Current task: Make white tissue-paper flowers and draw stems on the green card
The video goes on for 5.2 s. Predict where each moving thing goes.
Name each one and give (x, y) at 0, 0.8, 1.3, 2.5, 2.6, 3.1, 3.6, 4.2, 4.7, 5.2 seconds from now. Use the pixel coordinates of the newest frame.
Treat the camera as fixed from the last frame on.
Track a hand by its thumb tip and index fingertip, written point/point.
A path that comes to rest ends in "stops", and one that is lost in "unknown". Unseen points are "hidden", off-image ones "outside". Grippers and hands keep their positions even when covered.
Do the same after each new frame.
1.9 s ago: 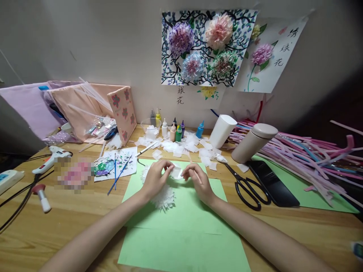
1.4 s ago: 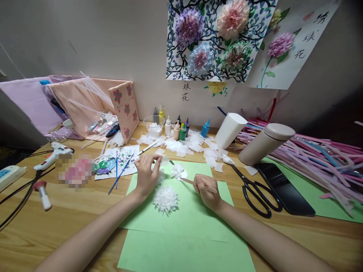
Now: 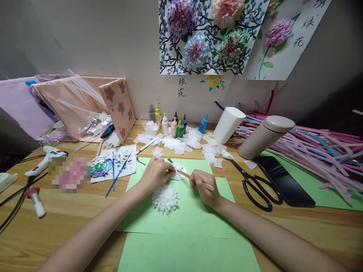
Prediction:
white tissue-paper square: hidden hidden hidden hidden hidden (157, 153) (159, 151) (157, 153) (168, 160) (174, 184)
left hand: (174, 172)/(176, 173) (175, 170)/(175, 172) (175, 170)/(174, 171) (170, 172)/(174, 165) (170, 172)/(175, 165) (170, 172)/(175, 166) (158, 159)/(160, 158) (156, 153)/(160, 151) (169, 158)/(171, 158) (172, 182)/(175, 184)

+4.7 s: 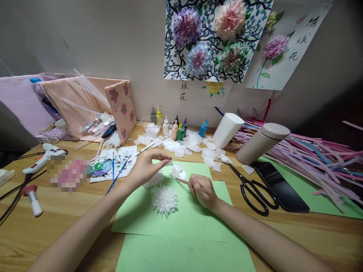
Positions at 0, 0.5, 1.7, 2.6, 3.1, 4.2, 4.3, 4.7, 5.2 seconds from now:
wooden stick: (190, 184) (193, 185) (190, 181) (188, 182) (193, 185) (184, 193) (185, 192) (186, 188) (194, 191)
white tissue-paper square: (169, 162) (174, 186) (176, 179) (174, 174) hidden hidden hidden hidden hidden
left hand: (171, 160)/(173, 160) (172, 184)/(175, 186) (174, 178)/(176, 182) (169, 171)/(171, 173) (159, 165)/(163, 154) (157, 168)/(166, 158) (157, 169)/(165, 159) (158, 168)/(163, 169) (146, 162)/(157, 161)
right hand: (193, 177)/(195, 194) (197, 177)/(198, 195) (193, 174)/(193, 191) (190, 176)/(191, 192) (196, 180)/(196, 196) (182, 190)/(186, 202) (182, 189)/(187, 201) (184, 186)/(187, 198) (196, 185)/(197, 201)

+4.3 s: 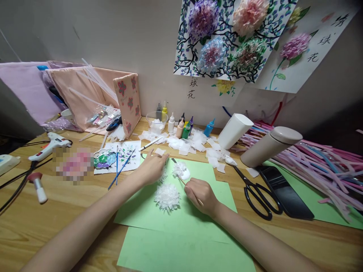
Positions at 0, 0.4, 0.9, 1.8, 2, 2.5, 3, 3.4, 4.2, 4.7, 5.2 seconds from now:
wooden stick: (189, 190) (190, 186) (199, 189) (199, 188) (199, 186) (198, 170) (200, 172) (210, 155) (202, 173) (206, 167) (204, 166)
white tissue-paper square: (160, 152) (160, 152) (160, 151) (158, 143) (159, 143) (182, 173) (181, 170) (175, 167) (186, 179) (179, 168) (186, 171)
left hand: (161, 165)/(170, 156) (162, 164)/(167, 165) (150, 158)/(161, 157) (159, 144)/(157, 145) (163, 145)/(160, 144) (181, 170)/(183, 161) (178, 168)/(179, 160) (176, 164)/(177, 158) (185, 178)/(189, 168) (179, 171)/(179, 163) (186, 178)/(184, 163)
right hand: (187, 187)/(190, 199) (189, 184)/(191, 196) (202, 184)/(201, 200) (202, 183)/(200, 198) (201, 181)/(198, 195) (189, 175)/(193, 172) (196, 170)/(196, 173) (206, 160)/(204, 157) (191, 182)/(191, 179) (198, 166)/(203, 169) (194, 169)/(199, 170)

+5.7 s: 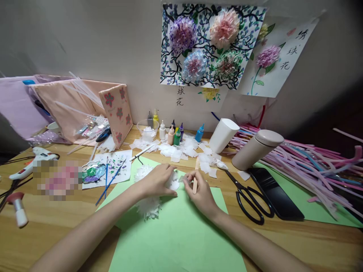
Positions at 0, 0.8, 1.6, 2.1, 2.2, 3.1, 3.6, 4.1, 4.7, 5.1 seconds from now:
wooden stick: (196, 176) (194, 171) (188, 189) (188, 187) (187, 187) (186, 183) (193, 181) (194, 179) (202, 173) (199, 173)
white tissue-paper square: hidden hidden hidden hidden hidden hidden (163, 149) (159, 139) (182, 167) (180, 175)
left hand: (177, 195)/(177, 172) (175, 177)/(173, 178) (170, 173)/(170, 174) (157, 170)/(165, 172) (158, 170)/(165, 172) (160, 169)/(165, 171) (163, 153)/(163, 150) (160, 144)/(161, 137) (176, 163)/(183, 150) (180, 172)/(181, 167)
right hand: (185, 181)/(190, 182) (194, 175)/(187, 175) (189, 183)/(187, 194) (189, 182)/(186, 194) (188, 181)/(186, 194) (190, 175)/(187, 190) (198, 171)/(192, 184) (199, 169)/(193, 182) (195, 168)/(193, 172) (185, 177)/(195, 179)

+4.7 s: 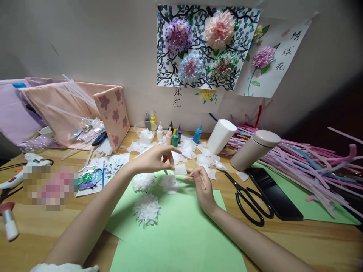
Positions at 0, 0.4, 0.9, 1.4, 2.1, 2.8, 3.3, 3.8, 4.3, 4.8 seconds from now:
wooden stick: (201, 176) (198, 176) (200, 177) (201, 184) (194, 183) (191, 183) (197, 180) (191, 177) (195, 175) (195, 177)
white tissue-paper square: (180, 170) (179, 179) (184, 181) (178, 182) (174, 179) hidden hidden hidden hidden hidden
left hand: (175, 167)/(182, 153) (179, 176)/(180, 170) (183, 176)/(178, 179) (178, 177)/(176, 178) (172, 169)/(170, 172) (162, 172)/(163, 172) (161, 172)/(164, 168) (162, 171)/(166, 160) (164, 172)/(168, 159) (164, 172)/(173, 158)
right hand: (195, 171)/(192, 175) (184, 180)/(195, 183) (193, 175)/(195, 182) (208, 174)/(199, 186) (197, 173)/(191, 184) (193, 172)/(190, 185) (199, 171)/(194, 181) (187, 178)/(185, 184) (191, 180)/(183, 177) (190, 181)/(183, 178)

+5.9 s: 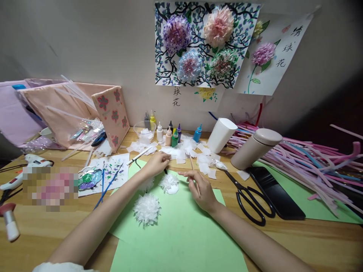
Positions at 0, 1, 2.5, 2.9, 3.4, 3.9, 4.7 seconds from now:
wooden stick: (195, 176) (196, 171) (196, 171) (198, 172) (208, 178) (195, 183) (190, 180)
white tissue-paper square: hidden (159, 146) (183, 182) (183, 181) (183, 182) (177, 182) hidden
left hand: (169, 160)/(172, 157) (161, 144)/(165, 143) (181, 176)/(180, 178) (183, 175)/(181, 176) (181, 177)/(179, 179) (177, 177)/(175, 178) (157, 170)/(160, 170)
right hand: (190, 180)/(184, 177) (189, 177)/(185, 175) (185, 178)/(189, 178) (186, 177)/(190, 177) (212, 171)/(198, 177) (200, 173)/(197, 192) (196, 169)/(196, 187)

